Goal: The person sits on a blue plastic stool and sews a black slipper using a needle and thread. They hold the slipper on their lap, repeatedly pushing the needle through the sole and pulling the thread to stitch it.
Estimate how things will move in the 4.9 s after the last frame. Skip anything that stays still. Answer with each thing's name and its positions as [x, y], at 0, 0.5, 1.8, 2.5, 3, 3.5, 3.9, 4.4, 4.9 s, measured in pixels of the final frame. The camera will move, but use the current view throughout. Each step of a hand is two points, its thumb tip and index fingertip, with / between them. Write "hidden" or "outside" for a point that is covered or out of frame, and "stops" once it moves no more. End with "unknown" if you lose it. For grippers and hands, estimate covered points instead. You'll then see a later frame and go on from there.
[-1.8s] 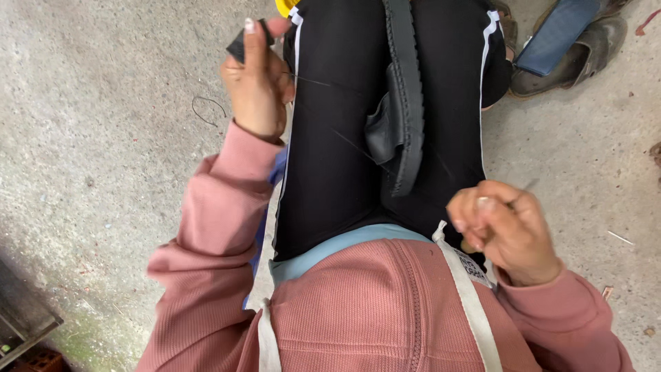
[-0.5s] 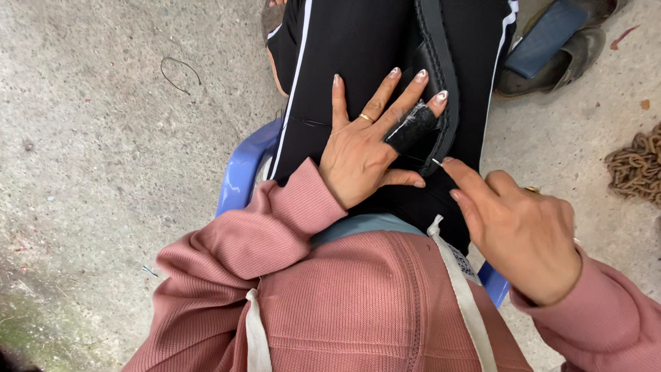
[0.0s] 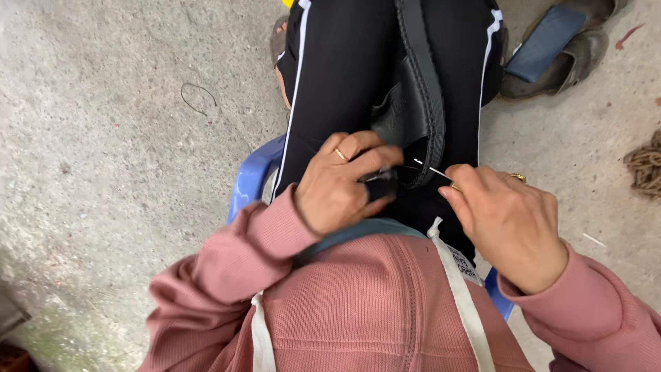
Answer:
wooden-handled sewing awl: [452, 183] [449, 181] [432, 174] [437, 171] [497, 222] [479, 186] [478, 186] [478, 201] [478, 217]
black sewing thread: [403, 168] [403, 182] [332, 161] [408, 177] [458, 194] [384, 145] [365, 128] [387, 172] [367, 128]
left hand: [398, 191]/[400, 161] [404, 190]/[420, 135] [264, 125]/[242, 114] [409, 186]/[412, 131] [412, 163]/[438, 150] [391, 176]/[353, 188] [428, 208]/[415, 207] [348, 197]/[305, 196] [269, 43]/[306, 26]
right hand: [443, 190]/[458, 182] [444, 185]/[440, 153] [440, 186]/[433, 153] [451, 181]/[437, 154] [522, 244]/[504, 220] [441, 182]/[452, 189] [445, 180]/[443, 185] [592, 158]/[608, 131] [494, 192]/[489, 216]

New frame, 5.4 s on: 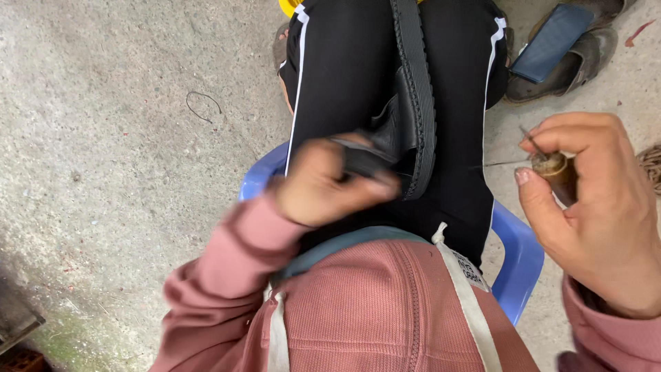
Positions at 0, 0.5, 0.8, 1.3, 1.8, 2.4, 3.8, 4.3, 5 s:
wooden-handled sewing awl: [549, 165] [438, 183] [480, 193] [455, 189] [444, 175] [507, 241] [654, 163] [538, 186] [446, 178]
black sewing thread: [501, 163] [385, 170] [385, 170] [399, 177] [408, 180] [460, 199] [396, 187] [352, 134] [334, 139]
left hand: [387, 189]/[392, 182] [403, 206]/[389, 122] [427, 199]/[423, 116] [362, 182]/[393, 146] [410, 186]/[412, 142] [395, 158]/[424, 141] [355, 235]/[306, 232] [249, 28]/[290, 35] [227, 89]/[207, 72]
right hand: [525, 169]/[540, 139] [468, 203]/[439, 171] [505, 210]/[449, 174] [443, 198]/[457, 179] [447, 178]/[443, 158] [539, 257]/[516, 240] [623, 143]/[614, 135] [514, 178]/[521, 215] [474, 195]/[445, 164]

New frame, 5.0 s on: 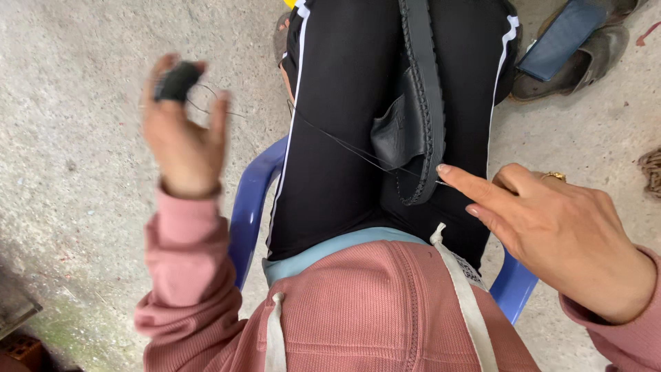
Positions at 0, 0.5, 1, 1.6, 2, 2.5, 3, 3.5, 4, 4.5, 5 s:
black slipper: [421, 103] [432, 93] [433, 91] [429, 107] [429, 107] [424, 111] [421, 105] [421, 105] [421, 105] [421, 105] [425, 98]
wooden-handled sewing awl: [450, 186] [452, 182] [442, 168] [442, 186] [444, 187] [500, 246] [487, 212] [481, 221] [475, 229] [539, 168] [448, 183]
black sewing thread: [336, 139] [310, 126] [310, 126] [407, 183] [405, 180] [461, 210] [365, 142] [441, 185] [357, 133] [403, 176] [398, 179]
left hand: [226, 87]/[205, 69] [431, 207]/[427, 115] [442, 202]/[441, 117] [394, 187]/[405, 181] [400, 190]/[401, 127] [404, 181]/[435, 165] [387, 204]/[412, 182] [364, 222]/[326, 221] [288, 24]/[325, 37] [389, 188]/[393, 180] [420, 215]/[412, 121]
right hand: [478, 204]/[450, 171] [479, 210]/[456, 172] [456, 176]/[470, 183] [443, 195]/[464, 198] [446, 204]/[438, 168] [521, 270]/[495, 250] [450, 210]/[450, 221] [618, 163]/[634, 130] [467, 190]/[483, 208] [520, 179]/[526, 141] [480, 205]/[452, 173]

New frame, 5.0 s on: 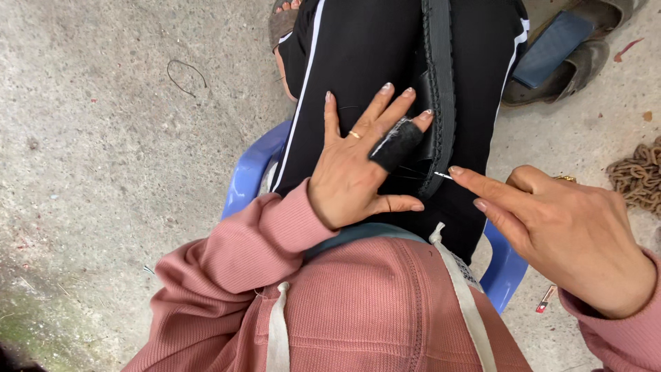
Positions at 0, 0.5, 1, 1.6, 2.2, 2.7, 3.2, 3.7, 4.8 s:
wooden-handled sewing awl: [454, 180] [448, 174] [454, 186] [453, 181] [468, 185] [482, 197] [498, 210] hidden [467, 173]
black sewing thread: [408, 174] [408, 174] [343, 162] [439, 181] [461, 181] [386, 140] [391, 138] [440, 190] [328, 132]
left hand: [428, 211]/[427, 115] [435, 197]/[445, 120] [186, 133]/[174, 125] [413, 185]/[426, 173] [427, 195]/[455, 161] [340, 113]/[333, 90] [447, 244]/[447, 232] [373, 234]/[345, 226] [217, 77]/[209, 63]
right hand: [485, 203]/[460, 170] [459, 191]/[448, 169] [452, 197]/[464, 195] [453, 185]/[449, 154] [524, 212]/[479, 168] [549, 267]/[515, 261] [464, 210]/[450, 208] unknown

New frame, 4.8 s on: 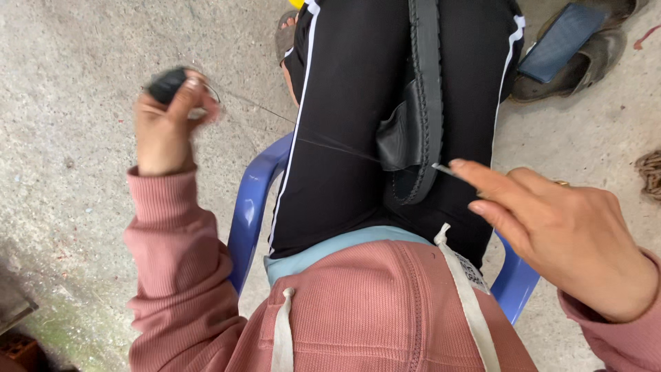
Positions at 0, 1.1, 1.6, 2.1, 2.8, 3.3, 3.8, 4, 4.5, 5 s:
black slipper: [422, 101] [426, 106] [430, 108] [430, 108] [429, 108] [428, 110] [427, 117] [422, 112] [429, 122] [404, 116]
wooden-handled sewing awl: [454, 175] [464, 186] [450, 172] [442, 171] [489, 175] [523, 177] [509, 218] [503, 236] [557, 228] [495, 177]
black sewing thread: [320, 141] [400, 178] [407, 176] [414, 177] [447, 179] [469, 180] [446, 207] [434, 231] [460, 240] [329, 160]
left hand: [216, 96]/[207, 84] [411, 179]/[406, 156] [394, 172]/[402, 156] [410, 187]/[408, 135] [414, 198]/[428, 151] [426, 184]/[432, 145] [423, 219]/[424, 148] [415, 221]/[415, 144] [417, 228]/[435, 166] [240, 125]/[231, 119]
right hand: [480, 205]/[463, 165] [453, 193]/[459, 179] [461, 175]/[475, 175] [452, 172]/[440, 158] [514, 187]/[455, 163] [518, 179]/[522, 136] [574, 195]/[567, 147] [466, 229]/[455, 224] [532, 226]/[515, 244] [481, 189]/[477, 159]

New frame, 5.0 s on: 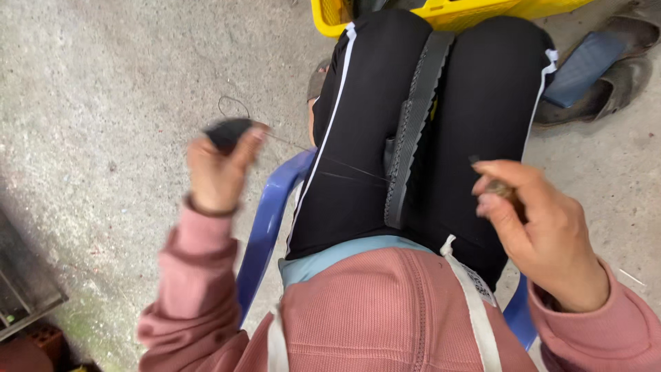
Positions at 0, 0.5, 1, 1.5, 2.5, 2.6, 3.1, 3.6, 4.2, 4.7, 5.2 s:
wooden-handled sewing awl: [498, 188] [410, 189] [394, 192] [413, 195] [420, 203] [420, 204] [467, 213] [512, 209] [417, 198] [418, 197] hidden
black sewing thread: [341, 165] [319, 141] [319, 141] [319, 141] [355, 184] [370, 184] [416, 201] [443, 197] [284, 169] stops
left hand: [266, 134]/[259, 128] [393, 208]/[371, 195] [380, 208]/[368, 205] [403, 220]/[354, 236] [356, 196]/[365, 183] [371, 204]/[376, 175] [398, 219]/[385, 154] [414, 214]/[402, 143] [404, 217]/[401, 171] [412, 221]/[409, 207] [411, 218]/[386, 223]
right hand: [484, 200]/[480, 170] [426, 204]/[409, 179] [411, 207]/[392, 182] [426, 201]/[408, 175] [414, 202]/[412, 178] [412, 202]/[410, 178] [489, 224]/[448, 190] [529, 203]/[515, 192] [442, 215]/[423, 190] [448, 219]/[423, 193] [417, 206]/[422, 198]

